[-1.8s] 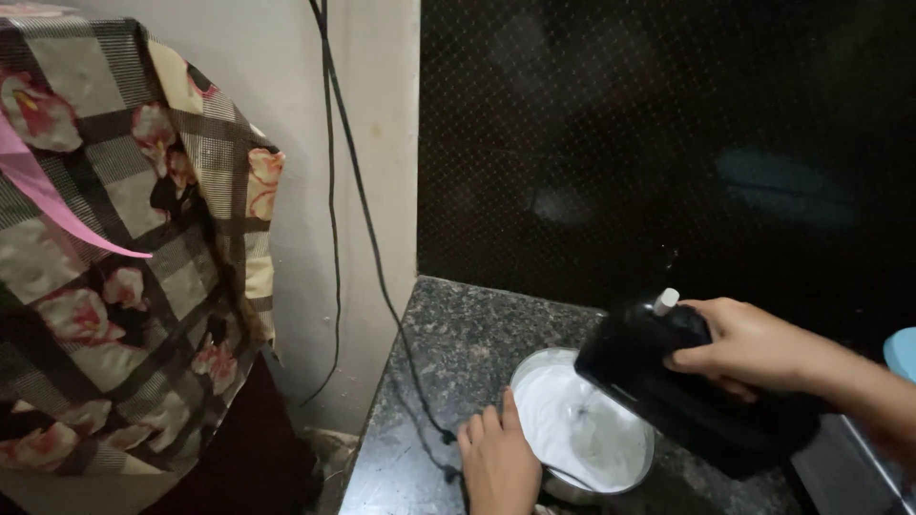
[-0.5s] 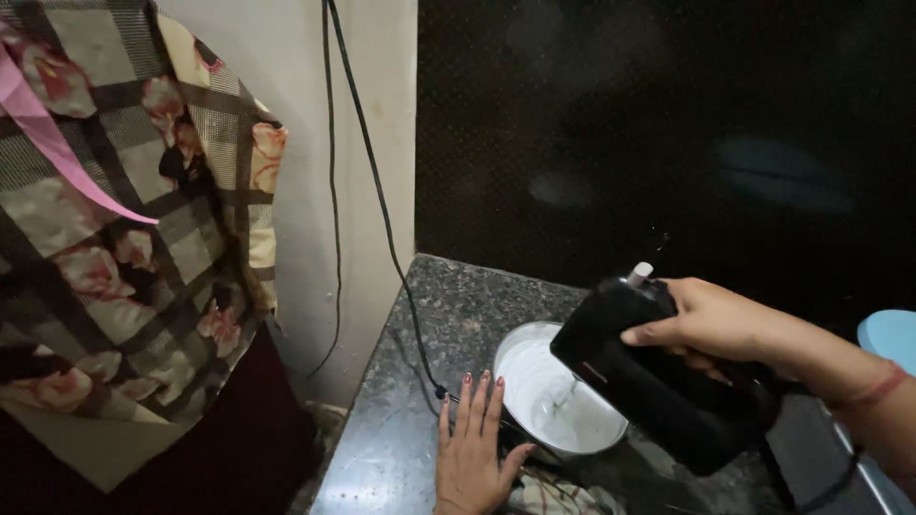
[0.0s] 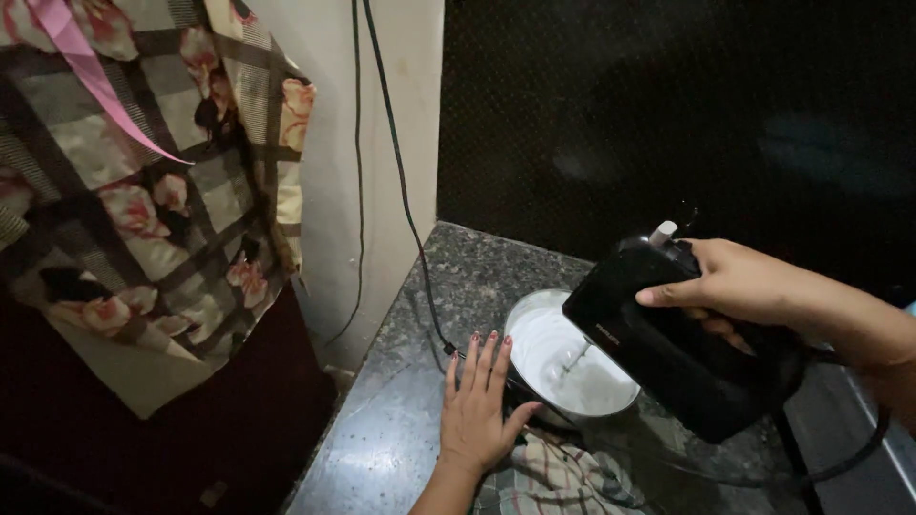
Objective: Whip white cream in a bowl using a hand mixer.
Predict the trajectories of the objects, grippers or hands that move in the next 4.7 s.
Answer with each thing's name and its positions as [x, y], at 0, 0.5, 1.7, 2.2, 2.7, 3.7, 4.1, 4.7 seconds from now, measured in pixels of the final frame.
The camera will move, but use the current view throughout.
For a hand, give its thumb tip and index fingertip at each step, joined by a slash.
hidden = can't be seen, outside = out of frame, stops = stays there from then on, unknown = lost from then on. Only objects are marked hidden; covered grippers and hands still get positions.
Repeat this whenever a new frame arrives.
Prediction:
black electric hand mixer: [678, 336] [681, 323] [656, 316] [699, 339] [704, 344] [680, 330] [714, 357] [673, 327]
right hand: [637, 300]/[646, 285] [646, 289]/[684, 292] [627, 276]/[664, 285] [671, 297]/[715, 308] [675, 303]/[716, 316] [650, 293]/[687, 302] [689, 316]/[724, 327] [651, 289]/[684, 302]

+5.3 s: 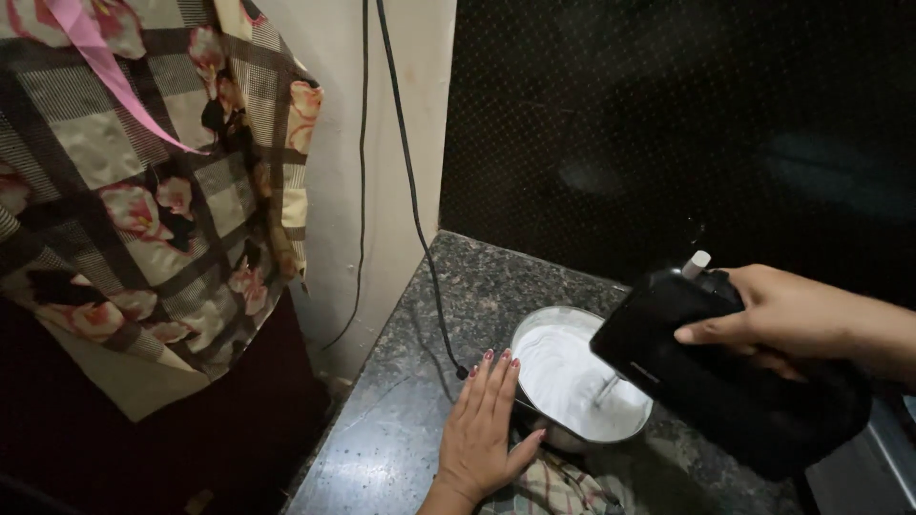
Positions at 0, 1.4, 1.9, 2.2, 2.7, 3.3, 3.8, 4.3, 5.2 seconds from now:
black electric hand mixer: [726, 369] [730, 365] [726, 375] [695, 340] [721, 359] [726, 365] [724, 374] [712, 367] [691, 344]
left hand: [541, 430]/[509, 360] [542, 431]/[518, 362] [540, 421]/[517, 366] [525, 395]/[503, 354] [507, 363]/[489, 326] [512, 369]/[513, 333] [511, 368]/[514, 333] [510, 368]/[511, 329] [818, 348]/[754, 274]
right hand: [684, 335]/[709, 325] [674, 338]/[699, 314] [668, 330]/[690, 316] [682, 287]/[680, 296] [692, 285]/[685, 258] [687, 298]/[679, 251] [689, 293]/[678, 265] [687, 292]/[672, 262] [723, 261]/[673, 256]

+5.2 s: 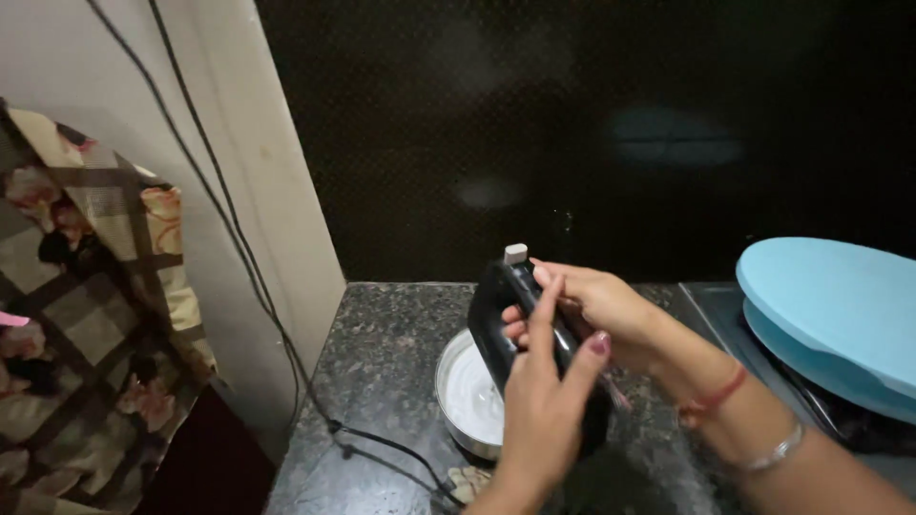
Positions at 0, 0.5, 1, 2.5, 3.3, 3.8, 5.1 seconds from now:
black electric hand mixer: [532, 351] [512, 357] [532, 379] [513, 349] [524, 385] [512, 343] [506, 342]
left hand: [597, 334]/[558, 276] [521, 338]/[529, 294] [549, 380]/[550, 329] [509, 324]/[515, 286] [534, 374]/[533, 331] [506, 315]/[513, 280] [495, 316]/[502, 280]
right hand: [544, 265]/[515, 269] [628, 360]/[593, 376] [607, 409]/[589, 419] [606, 416]/[595, 432] [602, 415]/[596, 439] stops

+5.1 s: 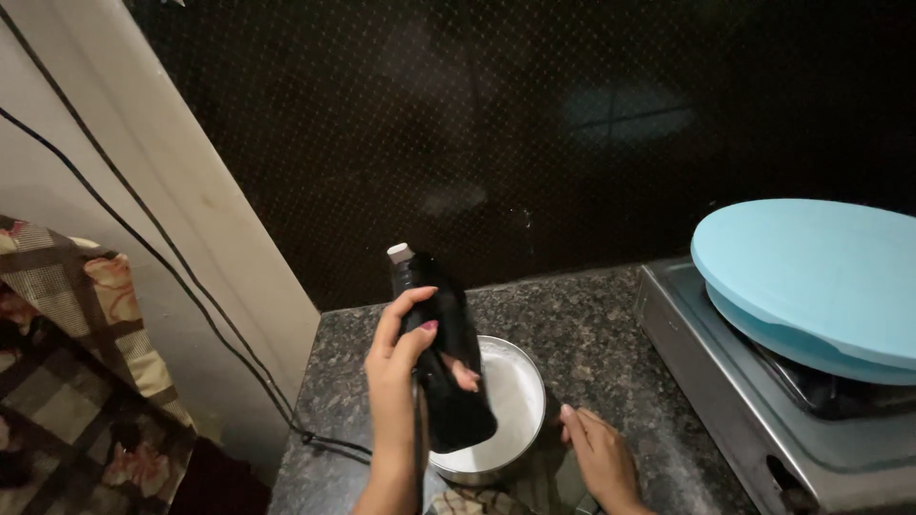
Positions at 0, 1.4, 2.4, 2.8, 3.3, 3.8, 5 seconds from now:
black electric hand mixer: [441, 355] [462, 365] [437, 397] [469, 375] [443, 408] [452, 373] [456, 407]
left hand: [424, 330]/[432, 292] [460, 348]/[463, 308] [433, 393]/[433, 336] [472, 361]/[472, 318] [434, 415]/[440, 357] [450, 361]/[455, 316] [481, 416]/[481, 363]

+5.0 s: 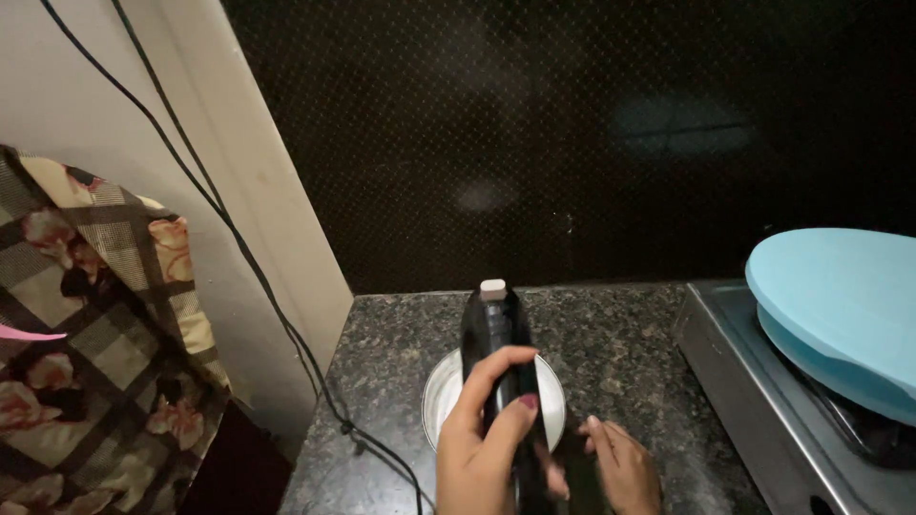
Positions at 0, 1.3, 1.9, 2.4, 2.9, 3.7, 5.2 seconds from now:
black electric hand mixer: [504, 398] [464, 376] [477, 405] [464, 363] [460, 406] [492, 392] [529, 378]
left hand: [529, 409]/[532, 358] [464, 348]/[472, 309] [480, 414]/[493, 355] [469, 330]/[477, 293] [458, 397]/[474, 352] [510, 382]/[520, 336] [480, 343]/[483, 312]
right hand: [596, 420]/[587, 435] [595, 418]/[586, 439] [593, 418]/[584, 439] [592, 416]/[585, 439] [593, 414]/[584, 442] [595, 416]/[585, 434] [503, 308]/[502, 316]

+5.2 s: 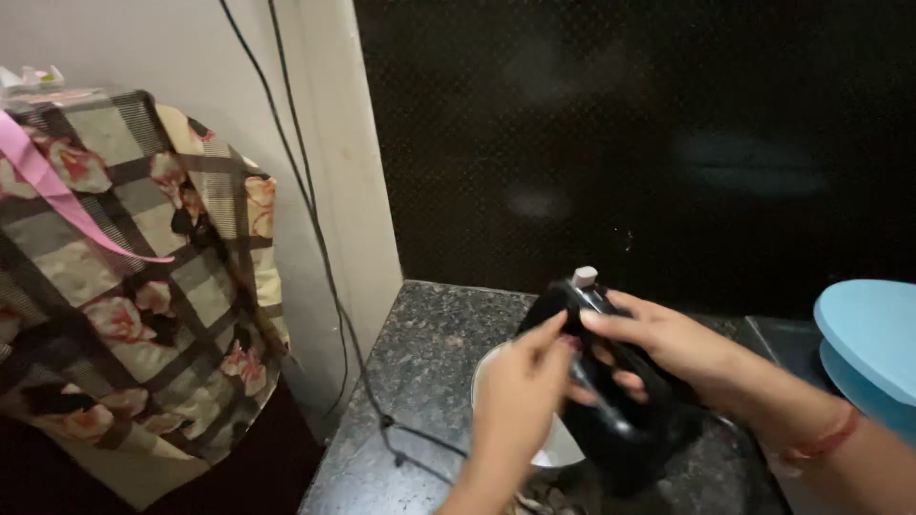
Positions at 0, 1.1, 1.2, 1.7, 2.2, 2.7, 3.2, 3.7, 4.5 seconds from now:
black electric hand mixer: [608, 383] [626, 354] [610, 345] [611, 368] [640, 365] [633, 373] [615, 372] [602, 366] [641, 365]
left hand: [571, 341]/[566, 313] [470, 438]/[462, 384] [470, 434]/[464, 383] [469, 437]/[466, 382] [471, 439]/[467, 383] [472, 445]/[467, 387] [477, 442]/[466, 385] [474, 445]/[468, 386] [475, 436]/[466, 383]
right hand: [591, 312]/[582, 321] [602, 335]/[601, 320] [577, 314]/[593, 319] [587, 274]/[614, 341] [608, 338]/[605, 319] [607, 345]/[608, 329] [598, 345]/[603, 335] [590, 346]/[589, 329] [614, 342]/[611, 328]

